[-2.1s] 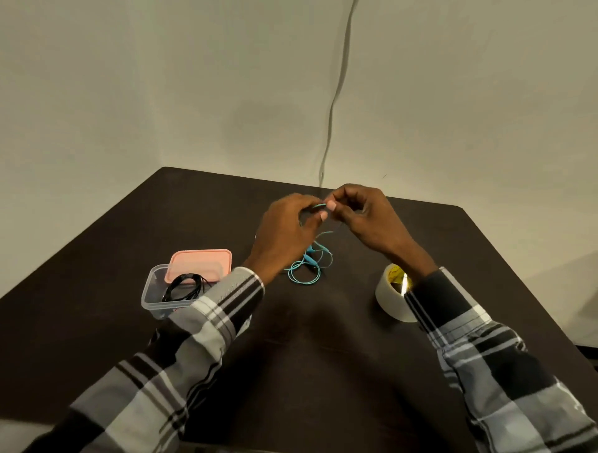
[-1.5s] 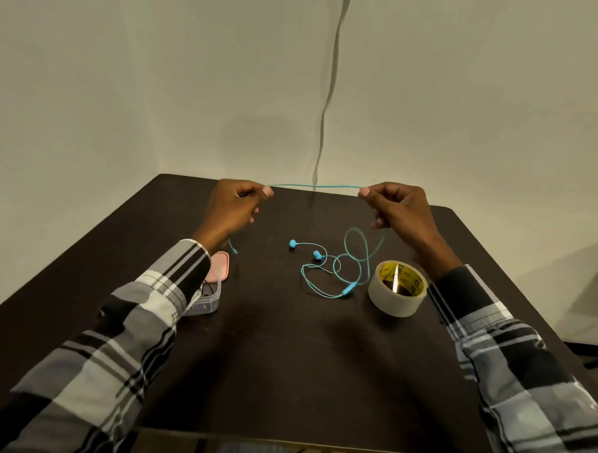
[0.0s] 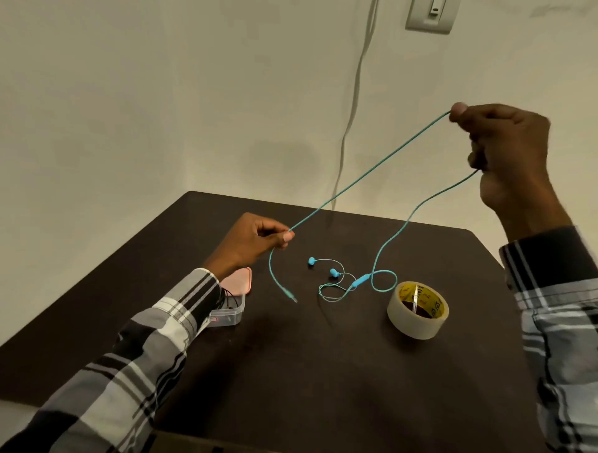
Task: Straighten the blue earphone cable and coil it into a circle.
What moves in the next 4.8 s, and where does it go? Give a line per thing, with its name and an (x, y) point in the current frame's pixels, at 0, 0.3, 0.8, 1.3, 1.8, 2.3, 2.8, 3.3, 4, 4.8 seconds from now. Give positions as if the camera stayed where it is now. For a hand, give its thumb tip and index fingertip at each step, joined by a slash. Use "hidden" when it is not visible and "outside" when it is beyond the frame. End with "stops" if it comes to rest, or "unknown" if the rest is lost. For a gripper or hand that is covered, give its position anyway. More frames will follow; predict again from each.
blue wired earphones: (360, 257) (351, 258) (337, 270) (339, 270) (332, 265) (331, 267) (334, 273) (334, 270) stops
left hand: (290, 236)/(292, 234) (286, 233)/(289, 235) (311, 226)/(314, 226) (307, 241)/(312, 231) (273, 235)/(276, 232) (313, 222)/(315, 218) (314, 218)/(317, 213) (291, 230)/(288, 215) (290, 224)/(288, 210) (292, 215)/(292, 206)
right hand: (455, 108)/(453, 116) (410, 151)/(408, 159) (320, 223)/(320, 224) (316, 232)/(317, 232) (336, 221)/(342, 225) (327, 222)/(328, 213) (319, 221)/(319, 204) (342, 201)/(344, 208) (365, 197)/(367, 202) (385, 194)/(385, 199)

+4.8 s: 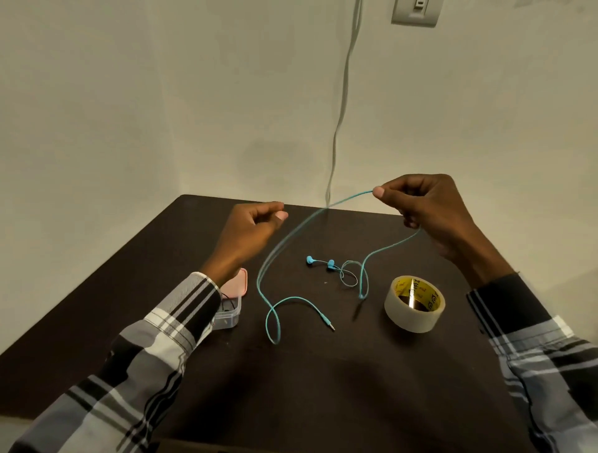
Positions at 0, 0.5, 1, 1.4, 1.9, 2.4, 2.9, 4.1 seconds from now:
blue wired earphones: (332, 265) (325, 265) (324, 265) (318, 257) (322, 275) (318, 265) (314, 285) (313, 274)
left hand: (284, 214)/(284, 205) (301, 189)/(304, 190) (330, 199)/(326, 189) (303, 178)/(307, 183) (337, 205)/(338, 207) (280, 179)/(287, 186) (327, 199)/(330, 200) (320, 160)/(323, 164)
right hand: (376, 189)/(377, 194) (347, 199)/(350, 205) (354, 193)/(356, 199) (367, 196)/(367, 202) (340, 198)/(338, 200) (379, 189)/(379, 199) (352, 201)/(351, 207) (353, 231)/(335, 237)

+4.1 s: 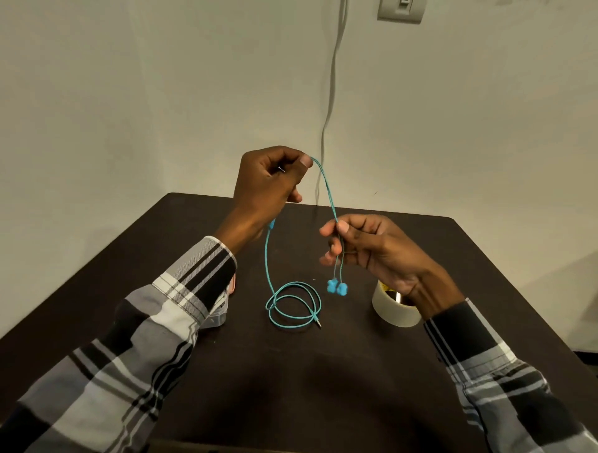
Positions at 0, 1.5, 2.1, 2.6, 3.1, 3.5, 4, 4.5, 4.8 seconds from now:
blue wired earphones: (299, 271) (303, 290) (315, 274) (358, 237) (339, 252) (329, 268) (356, 235) (368, 231) (357, 239)
left hand: (305, 157)/(308, 161) (332, 240)/(328, 252) (337, 212)/(331, 211) (332, 225)/(332, 227) (339, 259)/(333, 272) (339, 246)/(322, 262) (349, 185)/(341, 212) (333, 245)/(332, 262) (343, 246)/(336, 254)
right hand: (339, 228)/(321, 233) (327, 223)/(310, 226) (339, 251)/(317, 262) (386, 210)/(386, 220) (347, 216)/(333, 231) (330, 250)/(317, 266) (373, 223)/(366, 237) (391, 192)/(373, 206) (347, 234)/(337, 246)

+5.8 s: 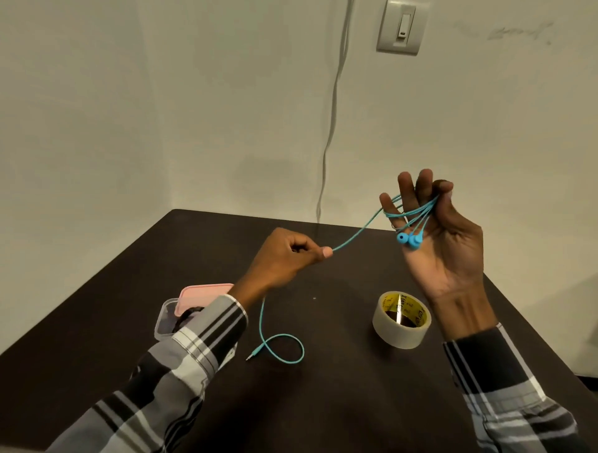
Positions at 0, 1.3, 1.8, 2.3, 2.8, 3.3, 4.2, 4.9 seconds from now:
blue wired earphones: (402, 220) (386, 235) (350, 262) (344, 280) (360, 269) (355, 270) (336, 258) (335, 273)
left hand: (332, 249)/(325, 260) (334, 258)/(333, 275) (348, 278)/(337, 286) (329, 227)/(323, 244) (353, 277)/(363, 276) (333, 272)/(353, 275) (313, 241)/(327, 259) (330, 261)/(324, 255)
right hand: (433, 191)/(436, 188) (412, 211)/(410, 209) (342, 262)/(333, 274) (345, 270)/(333, 294) (373, 246)/(374, 264) (376, 246)/(378, 261) (358, 246)/(340, 254) (332, 261)/(328, 243)

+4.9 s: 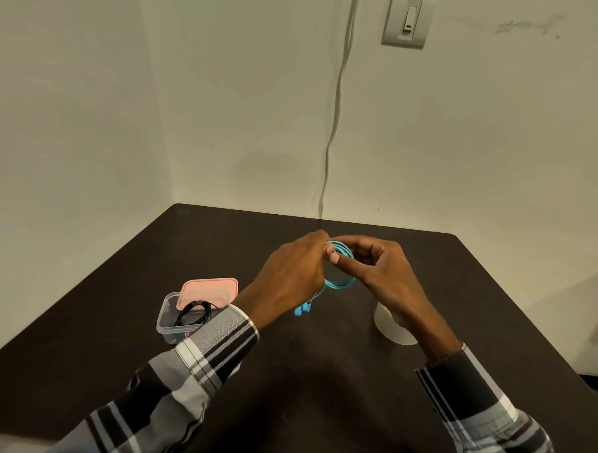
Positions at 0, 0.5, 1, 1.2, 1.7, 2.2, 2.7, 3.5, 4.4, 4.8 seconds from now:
left hand: (332, 256)/(326, 250) (331, 240)/(337, 242) (322, 255)/(329, 244) (325, 259)/(336, 252) (329, 280)/(339, 267) (339, 266)/(332, 250) (322, 254)/(332, 253) (354, 272)/(331, 266) (330, 268)/(324, 261) (336, 270)/(328, 252)
right hand: (334, 256)/(331, 238) (349, 241)/(340, 230) (347, 246)/(338, 239) (346, 249)/(339, 240) (338, 256)/(329, 244) (348, 251)/(338, 241) (356, 243)/(349, 231) (352, 240)/(344, 228) (352, 243)/(342, 234) (348, 249)/(339, 239)

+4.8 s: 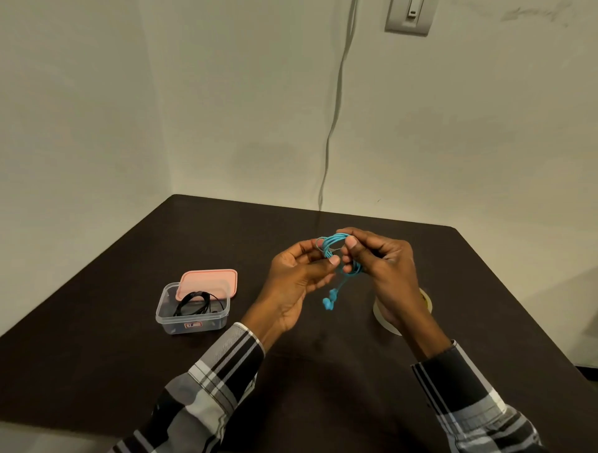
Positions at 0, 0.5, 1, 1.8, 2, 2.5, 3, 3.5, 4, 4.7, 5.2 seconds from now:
blue wired earphones: (340, 258) (331, 261) (333, 259) (335, 267) (335, 264) (333, 277) (333, 275) (335, 272) (328, 269) (317, 263) (322, 281)
left hand: (336, 261)/(328, 243) (326, 265)/(335, 233) (328, 263)/(315, 248) (325, 288)/(328, 256) (316, 278)/(327, 251) (330, 269)/(331, 261) (321, 268)/(325, 267) (319, 260)/(325, 249) (316, 254)/(326, 247) (315, 267)/(325, 260) (316, 282)/(310, 283)
right hand: (348, 240)/(340, 230) (345, 241)/(338, 232) (347, 245)/(341, 231) (348, 250)/(343, 238) (347, 248)/(343, 237) (341, 257)/(338, 246) (340, 253)/(333, 246) (341, 251)/(335, 242) (342, 252)/(335, 247) (330, 247)/(327, 234) (336, 273)/(333, 268)

